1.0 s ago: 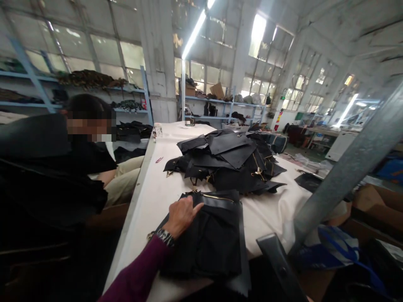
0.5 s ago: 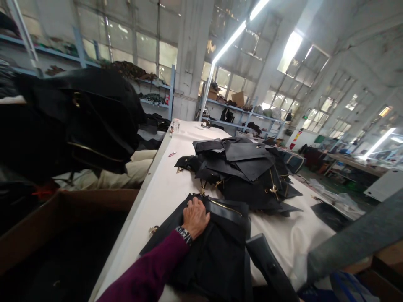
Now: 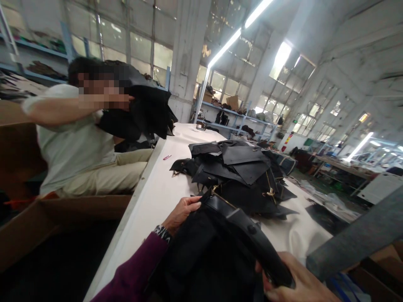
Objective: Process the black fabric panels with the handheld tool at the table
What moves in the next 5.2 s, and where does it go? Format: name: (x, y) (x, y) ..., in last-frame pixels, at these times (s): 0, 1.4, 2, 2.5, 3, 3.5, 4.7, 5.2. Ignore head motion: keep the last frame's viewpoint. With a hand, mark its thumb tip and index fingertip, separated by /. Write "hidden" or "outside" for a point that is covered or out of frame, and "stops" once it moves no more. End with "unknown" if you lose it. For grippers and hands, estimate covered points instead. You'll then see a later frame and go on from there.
black handheld tool: (264, 250) (283, 239) (238, 232) (233, 223) (241, 233) (300, 245) hidden hidden
black fabric panel with zipper: (211, 256) (218, 262) (206, 256) (205, 255) (206, 259) (223, 270) (245, 285) outside
left hand: (204, 204)/(209, 199) (208, 211)/(211, 208) (208, 211)/(212, 207) (208, 211)/(212, 207) (207, 212)/(211, 209) (212, 216)/(212, 214) (237, 205)/(228, 206) outside
right hand: (267, 288)/(258, 270) (280, 268)/(274, 259) (237, 260)/(234, 249) (234, 243)/(231, 236) (240, 256)/(236, 246) (298, 273)/(289, 264) unknown

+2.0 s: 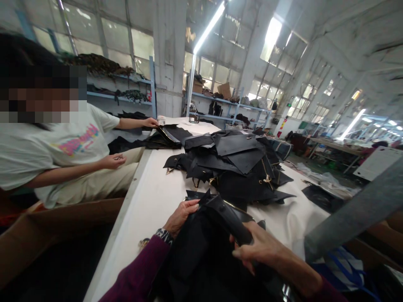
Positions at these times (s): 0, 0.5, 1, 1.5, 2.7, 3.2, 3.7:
black handheld tool: (234, 225) (229, 216) (238, 225) (297, 231) hidden hidden hidden
black fabric panel with zipper: (205, 252) (203, 250) (205, 254) (223, 262) (242, 281) outside outside
left hand: (203, 206)/(208, 202) (202, 207)/(208, 202) (202, 207)/(207, 203) (208, 210)/(208, 208) (230, 198)/(221, 200) outside unknown
right hand: (235, 253)/(232, 242) (230, 237)/(227, 229) (237, 249)/(234, 238) (296, 260)/(287, 251) unknown

